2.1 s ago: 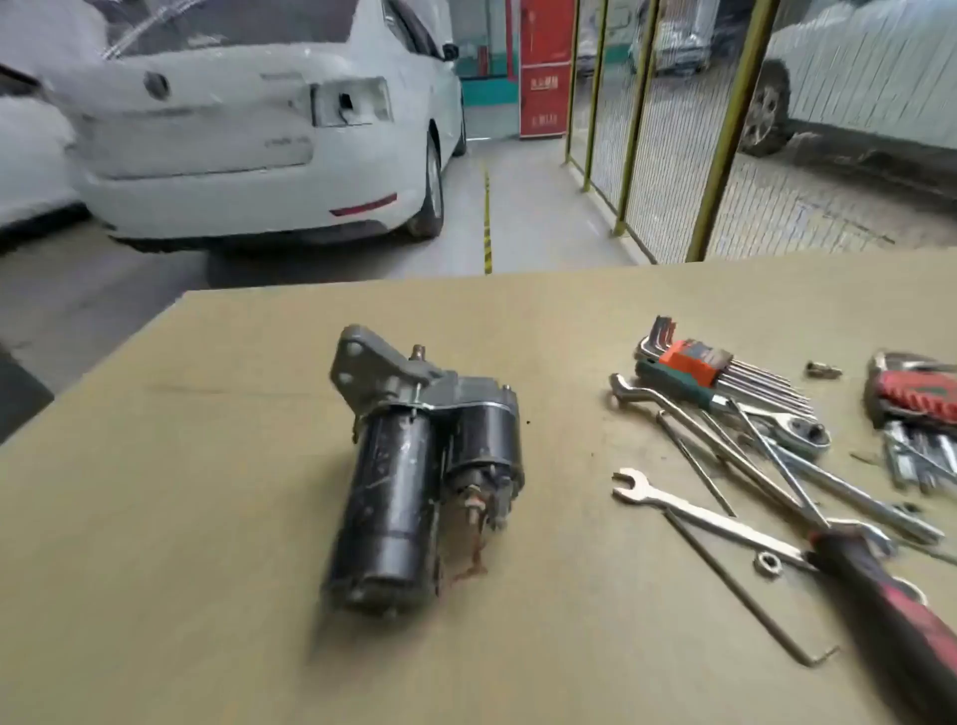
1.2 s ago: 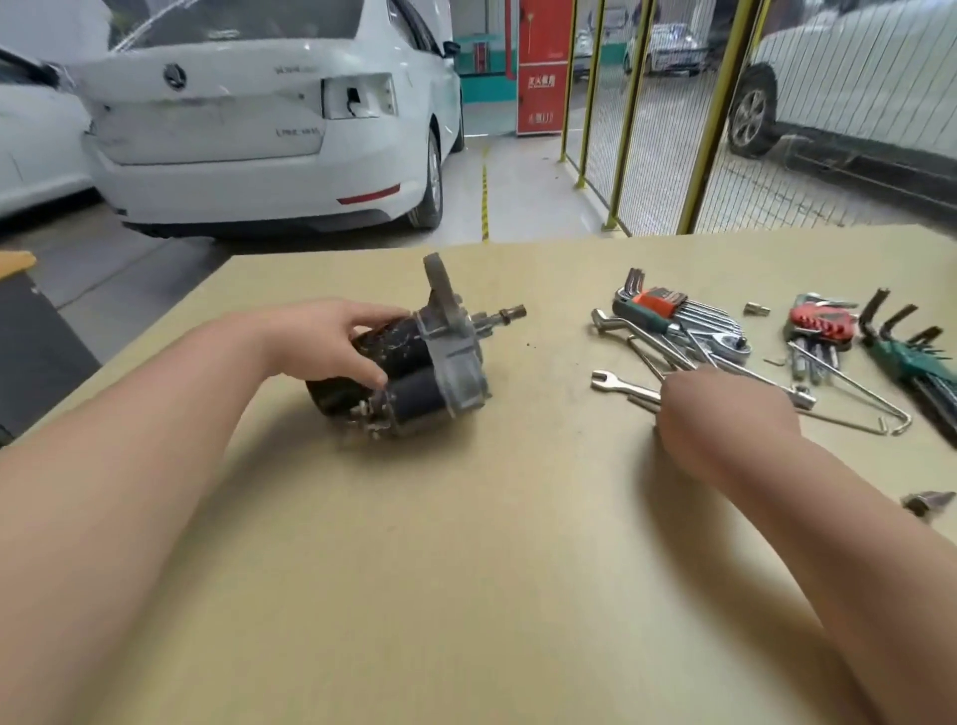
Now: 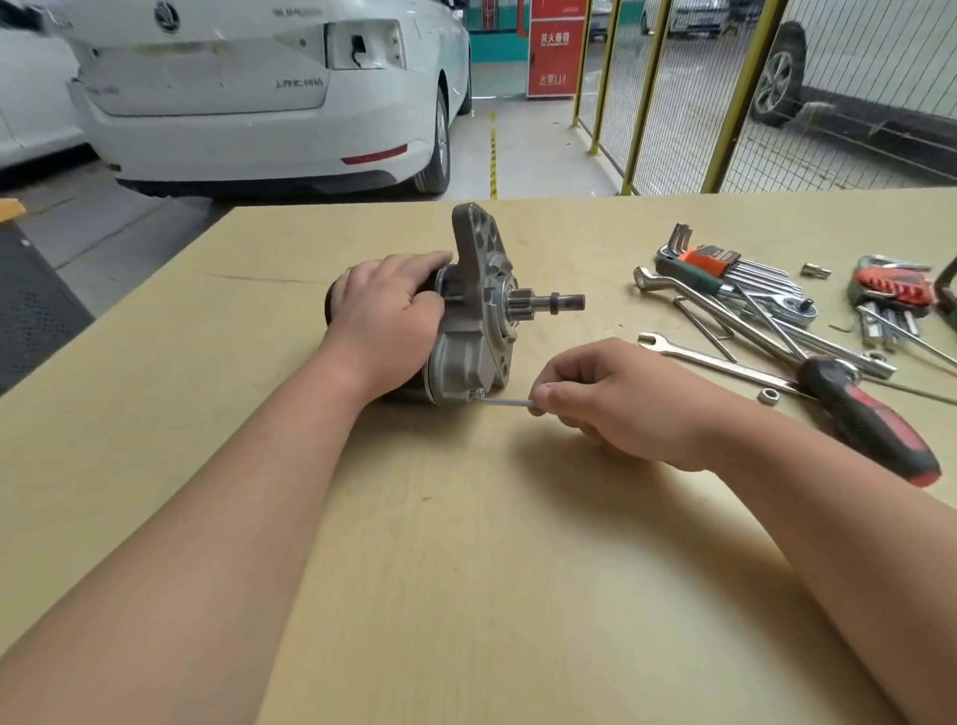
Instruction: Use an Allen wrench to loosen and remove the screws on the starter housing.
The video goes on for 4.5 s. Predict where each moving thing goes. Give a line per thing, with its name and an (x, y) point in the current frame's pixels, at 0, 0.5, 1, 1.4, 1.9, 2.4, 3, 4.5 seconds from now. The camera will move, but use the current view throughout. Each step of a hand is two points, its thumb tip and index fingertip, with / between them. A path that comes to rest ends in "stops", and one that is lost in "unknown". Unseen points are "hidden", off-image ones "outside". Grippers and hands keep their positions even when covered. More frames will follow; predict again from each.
starter motor: (441, 321) (440, 318) (441, 319) (438, 320) (445, 317) (487, 277) stops
long thicker Allen wrench: (523, 404) (527, 394) (537, 399) (520, 394) (581, 391) (606, 408) (582, 394) hidden
thin Allen wrench: (704, 330) (704, 330) (704, 330) (704, 330) (704, 330) (704, 330) (704, 330) (528, 324)
left hand: (421, 291)/(455, 247) (421, 291)/(453, 249) (422, 292)/(452, 248) (423, 290)/(452, 250) (416, 291)/(430, 258) (544, 317)/(555, 335) (527, 307)/(524, 324) (547, 288)/(565, 324)
right hand: (530, 387)/(534, 417) (534, 389)/(533, 411) (538, 393)/(533, 417) (529, 379)/(539, 408) (555, 369)/(554, 398) (570, 359)/(557, 388) (564, 383)/(554, 401) (560, 343)/(543, 333)

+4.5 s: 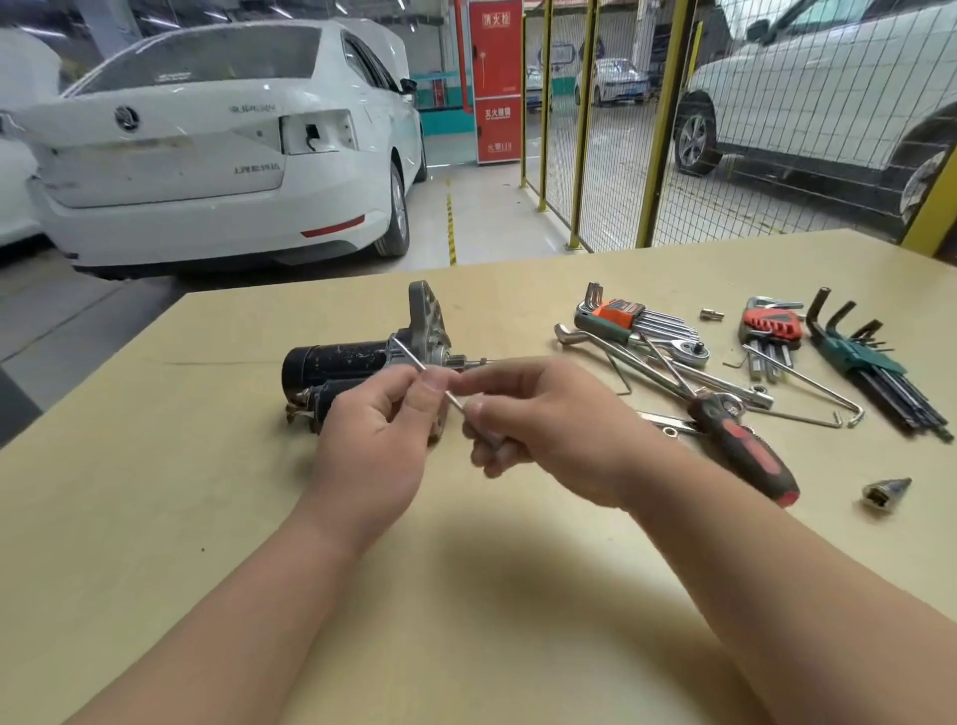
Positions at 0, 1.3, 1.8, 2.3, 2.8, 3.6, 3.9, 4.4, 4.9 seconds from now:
thin Allen wrench: (446, 392) (484, 414) (482, 418) (463, 420) (465, 419) (460, 414) (455, 421) (451, 410) (442, 412)
housing screw: (403, 459) (403, 459) (413, 418) (404, 420) hidden hidden hidden hidden hidden
left hand: (443, 366)/(464, 394) (425, 416)/(403, 344) (427, 420)/(403, 345) (429, 431)/(402, 346) (424, 424)/(439, 420) (422, 422)/(433, 418) (419, 428)/(416, 425) (420, 420)/(424, 415) (419, 421)/(419, 416)
right hand: (463, 410)/(446, 404) (524, 384)/(514, 416) (480, 407)/(478, 438) (473, 423)/(479, 440) (463, 401)/(476, 444) (459, 400)/(497, 413) (469, 405)/(477, 415) (460, 397)/(476, 408) (442, 401)/(456, 406)

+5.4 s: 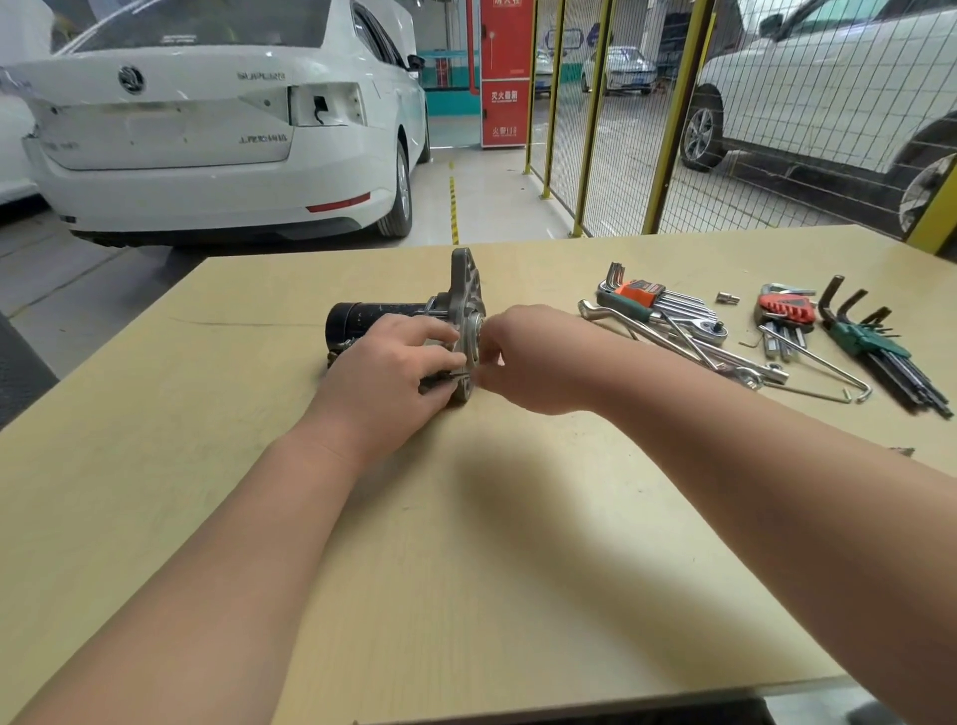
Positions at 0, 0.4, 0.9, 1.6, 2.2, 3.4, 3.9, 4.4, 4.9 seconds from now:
starter motor: (425, 320) (428, 320) (427, 331) (427, 331) (436, 336) (414, 393) stops
long thicker Allen wrench: (624, 397) (624, 397) (624, 397) (624, 397) (624, 397) (534, 369) (497, 365) stops
thin Allen wrench: (470, 372) (520, 366) (533, 362) (540, 371) (632, 311) hidden hidden hidden hidden
housing screw: hidden hidden hidden (507, 407) (602, 402) stops
left hand: (448, 383)/(457, 366) (454, 382)/(450, 382) (498, 390)/(491, 390) (516, 416)/(522, 403) (485, 315)/(446, 285) (421, 291)/(407, 373) (414, 294)/(419, 370) (457, 327)/(450, 333) (425, 320)/(439, 345)
right hand: (483, 354)/(491, 363) (522, 372)/(524, 389) (529, 371)/(528, 388) (519, 385)/(529, 409) (628, 337)/(605, 319) (514, 362)/(508, 374) (505, 363)/(509, 390) (500, 356)/(512, 385) (496, 347)/(503, 359)

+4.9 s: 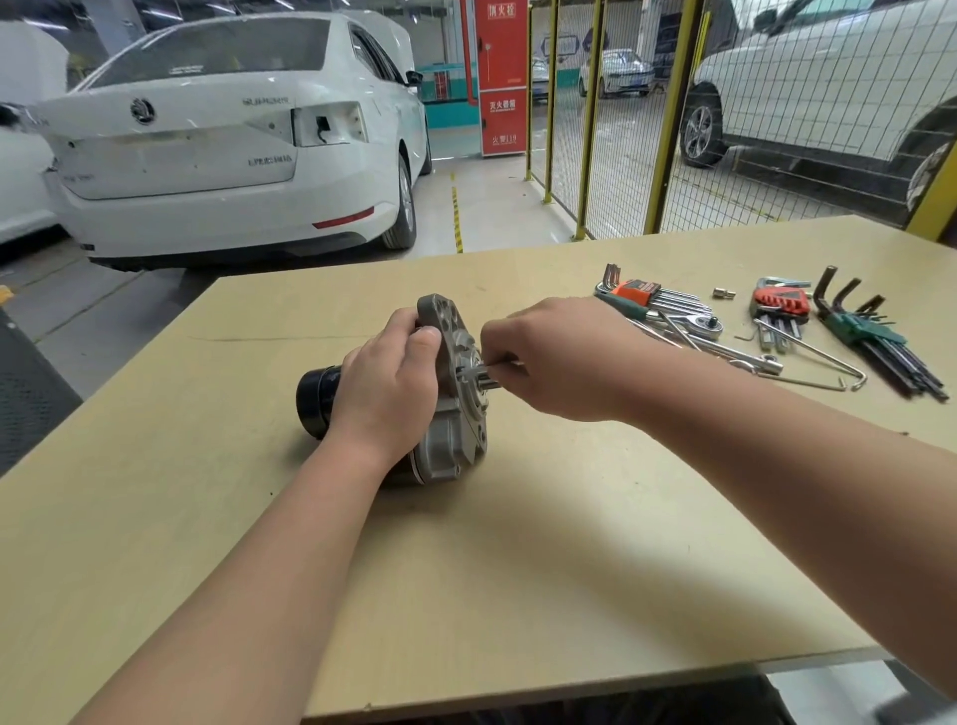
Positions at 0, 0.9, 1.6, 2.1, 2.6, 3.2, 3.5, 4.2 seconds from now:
starter motor: (416, 399) (386, 377) (384, 376) (369, 375) (393, 378) (341, 379) (347, 380) (363, 378)
long thicker Allen wrench: (490, 366) (519, 358) (500, 383) (472, 397) (448, 397) (418, 398) (447, 401) (462, 281)
left hand: (422, 327)/(437, 350) (339, 311)/(345, 357) (335, 311)/(343, 356) (316, 311)/(311, 366) (335, 318)/(350, 362) (277, 335)/(312, 379) (281, 336)/(312, 378) (306, 324)/(304, 370)
right hand: (490, 349)/(498, 360) (530, 356)/(501, 358) (515, 379)/(498, 389) (481, 384)/(467, 400) (473, 389)/(481, 404) (443, 419)/(416, 412) (462, 408)/(433, 422) (456, 251)/(454, 257)

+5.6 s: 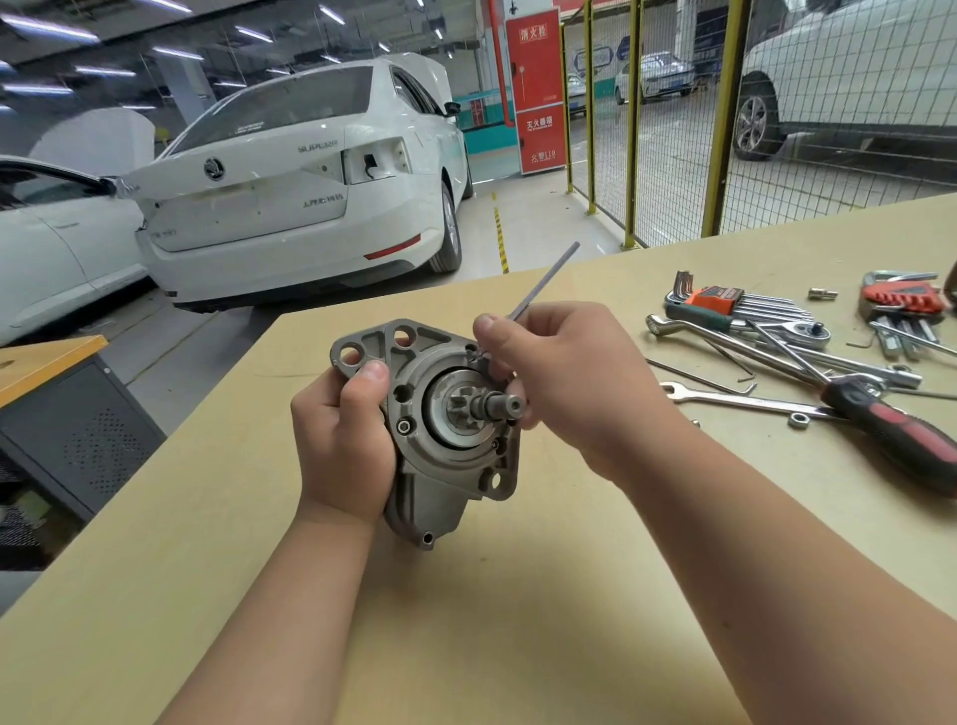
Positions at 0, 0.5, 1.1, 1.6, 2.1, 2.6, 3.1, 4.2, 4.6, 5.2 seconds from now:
starter motor: (437, 423) (465, 427) (489, 428) (496, 430) (496, 435) (480, 443) (476, 439) (472, 440) (473, 441) (466, 456)
long thicker Allen wrench: (529, 297) (458, 304) (606, 383) (597, 373) (603, 385) (566, 375) (553, 376) (600, 370) (607, 370) hidden
left hand: (379, 367)/(385, 418) (422, 357)/(435, 393) (471, 355)/(461, 399) (488, 358)/(468, 405) (501, 358)/(477, 411) (506, 361)/(485, 415) (500, 358)/(488, 405) (504, 358)/(490, 404) (506, 359)/(494, 400) (533, 371)/(507, 416)
right hand: (477, 315)/(491, 368) (486, 334)/(485, 346) (632, 381)/(621, 415) (610, 352)/(616, 390) (606, 382)/(617, 402) (582, 362)/(587, 374) (571, 368)/(593, 372) (560, 388)/(572, 371) (561, 368)/(572, 368) (559, 365)/(581, 379)

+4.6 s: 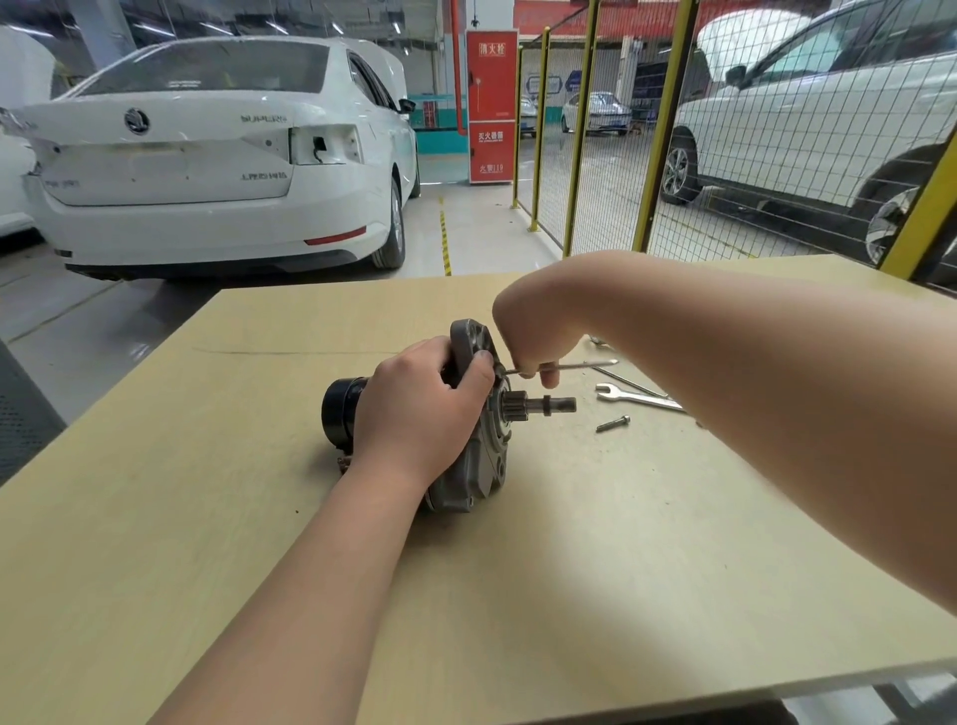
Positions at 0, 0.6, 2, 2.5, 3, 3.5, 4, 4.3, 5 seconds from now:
starter motor: (443, 419) (435, 433) (428, 458) (425, 464) (424, 463) (423, 465) (421, 477) (421, 480) (425, 500)
long thicker Allen wrench: (561, 366) hidden (494, 398) (492, 398) (494, 398) (495, 398) (487, 408) (488, 404) (495, 440)
left hand: (479, 347)/(464, 383) (502, 359)/(473, 400) (479, 393)/(464, 409) (473, 399)/(455, 412) (475, 399)/(463, 411) (475, 402)/(454, 424) (480, 419)/(465, 424) (482, 422)/(471, 437) (491, 455)/(468, 458)
right hand: (520, 362)/(532, 362) (518, 359)/(537, 372) (509, 381)/(532, 391) (509, 381)/(515, 388) (510, 375)/(526, 385) (518, 369)/(537, 386) (507, 385)/(506, 404) (509, 394)/(503, 406) (498, 447)/(521, 454)

